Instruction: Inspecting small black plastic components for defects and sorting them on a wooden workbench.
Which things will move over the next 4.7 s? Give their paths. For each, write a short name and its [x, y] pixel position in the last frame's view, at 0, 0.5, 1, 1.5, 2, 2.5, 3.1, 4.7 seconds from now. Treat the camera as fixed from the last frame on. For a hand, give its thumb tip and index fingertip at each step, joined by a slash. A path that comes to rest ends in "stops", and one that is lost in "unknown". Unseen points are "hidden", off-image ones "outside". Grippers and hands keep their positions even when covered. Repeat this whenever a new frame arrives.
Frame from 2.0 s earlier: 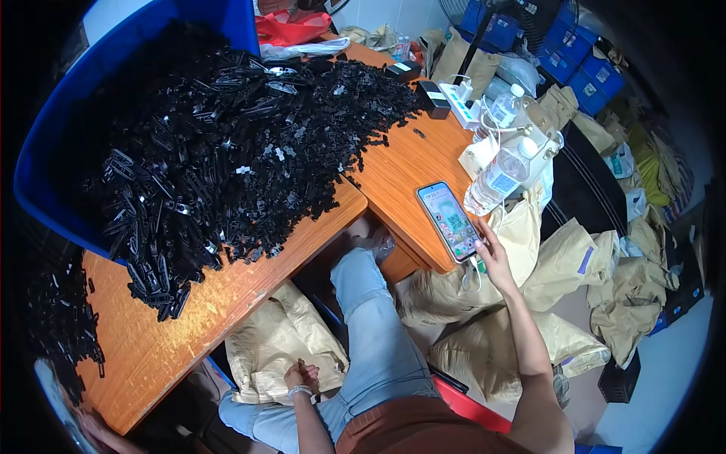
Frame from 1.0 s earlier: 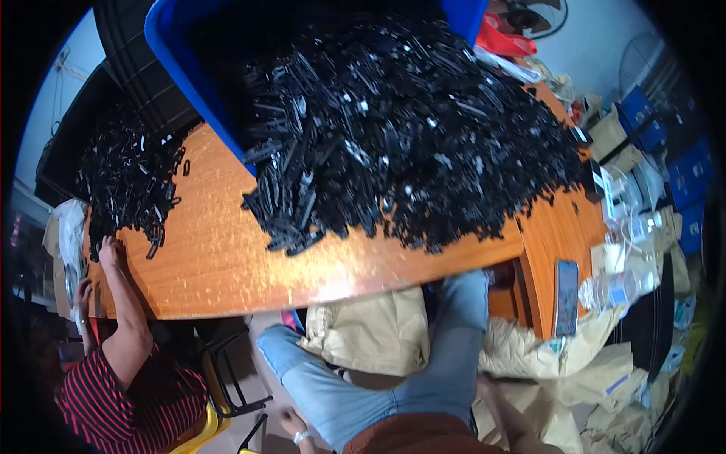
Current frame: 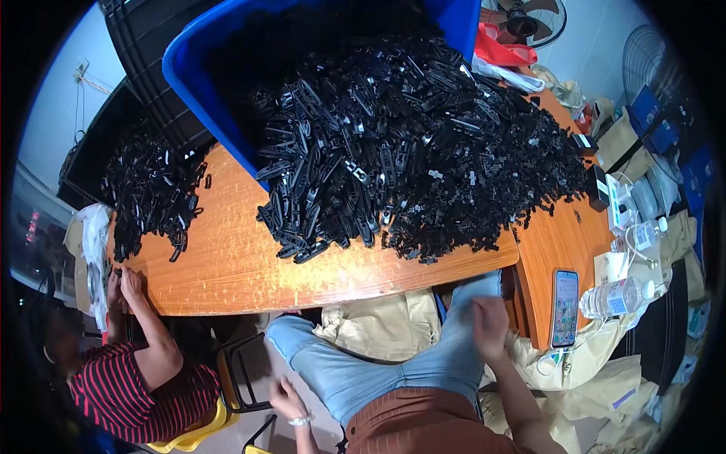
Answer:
oblong black plastic clip: hidden hidden hidden [339, 257] [341, 270] [349, 289] [365, 306] hidden
oblong black plastic clip: hidden hidden hidden hidden hidden [347, 258] [347, 258] [363, 284]
left hand: [283, 379]/[287, 383] [348, 241]/[341, 224] [342, 259]/[341, 252] [345, 250]/[339, 255] [326, 272]/[330, 265] [351, 295]/[345, 284] [376, 311]/[374, 297] [365, 291]/[358, 280]
right hand: [477, 308]/[476, 303] [416, 258]/[417, 248] [387, 234]/[383, 229] [392, 253]/[393, 252] [377, 284]/[377, 282] [380, 281]/[376, 276] [388, 305]/[380, 298] [403, 265]/[401, 255]

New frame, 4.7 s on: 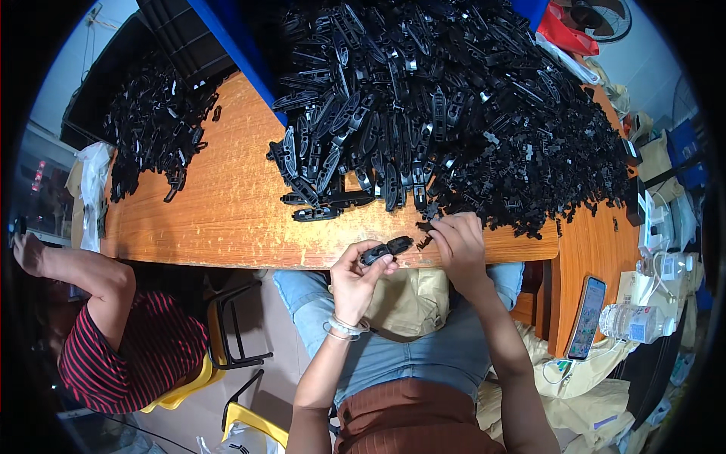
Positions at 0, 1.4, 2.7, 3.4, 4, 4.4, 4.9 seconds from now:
oblong black plastic clip: hidden hidden hidden hidden [383, 218] [403, 239] [408, 231]
left hand: [386, 258]/[379, 243] [336, 224]/[330, 209] [393, 280]/[393, 263] [402, 202]/[384, 178] [381, 224]/[380, 215] [395, 250]/[394, 235] [365, 231]/[348, 229]
right hand: [435, 235]/[436, 223] [418, 296]/[412, 287] [414, 275]/[413, 264] [438, 255]/[442, 242] [446, 231]/[448, 223] [450, 231]/[454, 229] [433, 235]/[429, 230]

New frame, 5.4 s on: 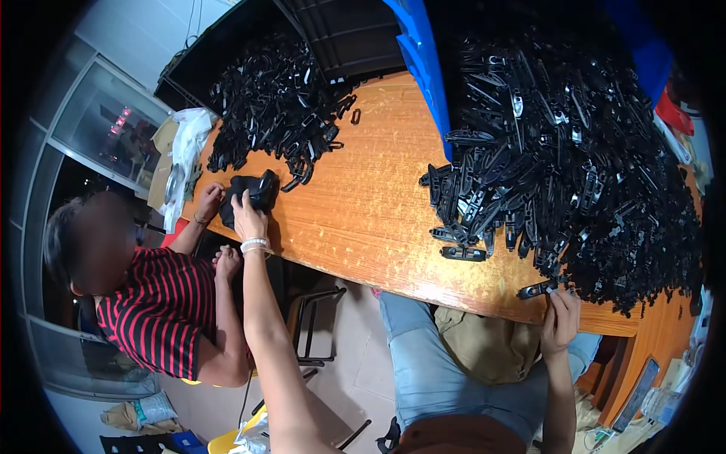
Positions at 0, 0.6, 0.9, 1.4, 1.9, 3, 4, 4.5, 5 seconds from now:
black cap with mounted camera: [252, 195] [248, 191] [244, 197] [278, 211] [285, 202] [300, 209] stops
oblong black plastic clip: [537, 289] [537, 289] [537, 289] [537, 289] [537, 289] [533, 306] [516, 333] [498, 346] hidden
oblong black plastic clip: [463, 253] [463, 253] [463, 253] [463, 253] [463, 253] [463, 253] [463, 253] [463, 253] [498, 285]
left hand: [253, 210]/[243, 191] [249, 188]/[237, 186] [190, 194]/[201, 196] [224, 221]/[238, 225] [255, 211]/[256, 209] [524, 326]/[523, 313] [522, 340]/[524, 326] [469, 282]/[464, 269] [494, 294]/[490, 283]
right hand: [556, 301]/[555, 293] [557, 303]/[556, 295] [557, 302]/[556, 295] [558, 301]/[557, 294] [558, 297]/[557, 290] [544, 312]/[546, 303] [535, 344]/[539, 332] [536, 339]/[532, 332] [569, 296]/[568, 286]

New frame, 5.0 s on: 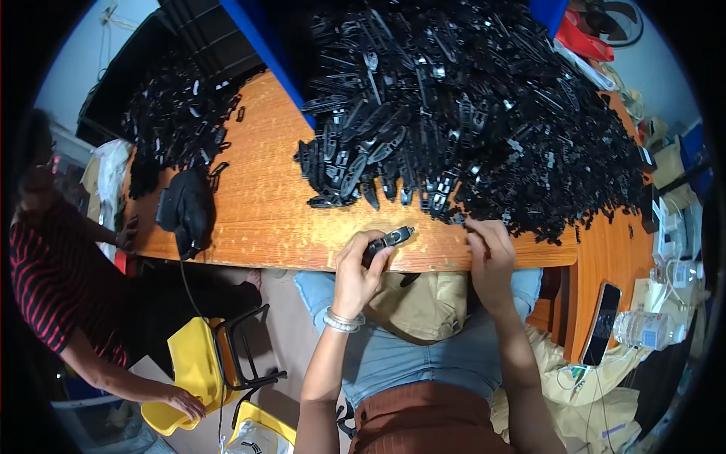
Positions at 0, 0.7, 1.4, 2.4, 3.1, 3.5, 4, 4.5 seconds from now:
oblong black plastic clip: [389, 239] [421, 274] [425, 280] hidden hidden hidden hidden hidden
oblong black plastic clip: hidden hidden hidden hidden [408, 218] [386, 238] [401, 259] [419, 265]
left hand: [389, 249]/[381, 239] [428, 282]/[426, 264] [433, 289]/[425, 273] [441, 206]/[426, 201] [413, 239]/[398, 236] [409, 251]/[389, 224] [425, 264]/[415, 251] [418, 272]/[422, 257]
right hand: [474, 235]/[471, 225] [448, 273]/[445, 265] [451, 281]/[449, 274] [458, 221]/[458, 212] [451, 210]/[445, 202] [448, 202]/[445, 197] [426, 257]/[423, 248] [434, 277]/[429, 256]

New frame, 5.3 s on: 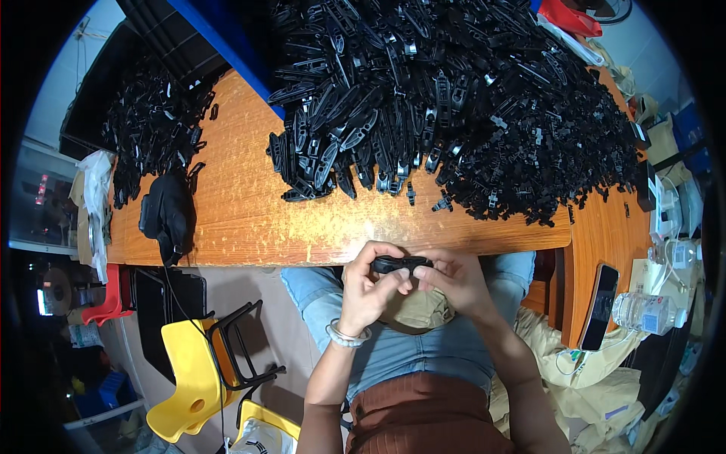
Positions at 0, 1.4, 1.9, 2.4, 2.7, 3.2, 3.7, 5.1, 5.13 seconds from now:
oblong black plastic clip: hidden [395, 208] [401, 241] [390, 246] [397, 255] hidden hidden hidden hidden
oblong black plastic clip: hidden [379, 186] [379, 186] [379, 186] [379, 186] [383, 186] [386, 236] [409, 278] [409, 286]
left hand: [401, 270]/[399, 254] [388, 226]/[380, 222] [396, 246]/[393, 222] [400, 254]/[394, 239] [394, 262]/[395, 249] [380, 200]/[369, 194] [391, 245]/[384, 233] [404, 272]/[408, 262] [399, 266]/[405, 257]
right hand: [419, 275]/[411, 258] [434, 230]/[432, 223] [418, 234]/[414, 230] [422, 242]/[419, 236] [413, 267]/[408, 245] [417, 224]/[423, 213] [413, 239]/[411, 233] [425, 285]/[416, 267] [424, 289]/[414, 273]

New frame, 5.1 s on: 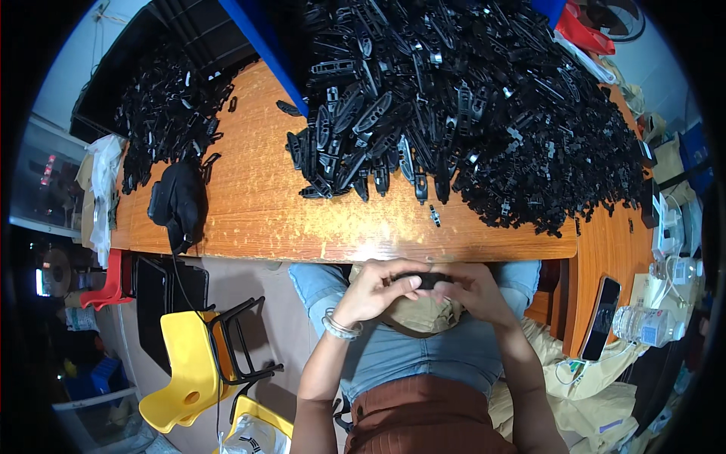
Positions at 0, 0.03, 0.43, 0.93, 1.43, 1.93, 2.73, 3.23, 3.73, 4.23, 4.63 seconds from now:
oblong black plastic clip: hidden hidden hidden [413, 247] [411, 257] [414, 302] hidden hidden hidden hidden hidden
oblong black plastic clip: hidden hidden hidden hidden [345, 215] [345, 215] [423, 246] [429, 263] [427, 265] hidden hidden
left hand: [417, 273]/[421, 264] [413, 267]/[419, 259] [357, 179]/[343, 167] [417, 255]/[415, 238] [420, 266]/[420, 250] [387, 269]/[388, 261] [424, 258]/[422, 238] [434, 274]/[435, 253] [427, 275]/[430, 259] [414, 229]/[401, 206] [433, 167]/[418, 141]
right hand: [437, 287]/[429, 269] [436, 291]/[426, 274] [435, 211]/[434, 200] [450, 249]/[446, 238] [438, 260]/[439, 243] [445, 282]/[441, 270] [468, 244]/[464, 233] [458, 262]/[457, 255] [443, 275]/[443, 257] [438, 282]/[438, 257] [480, 216]/[486, 195]

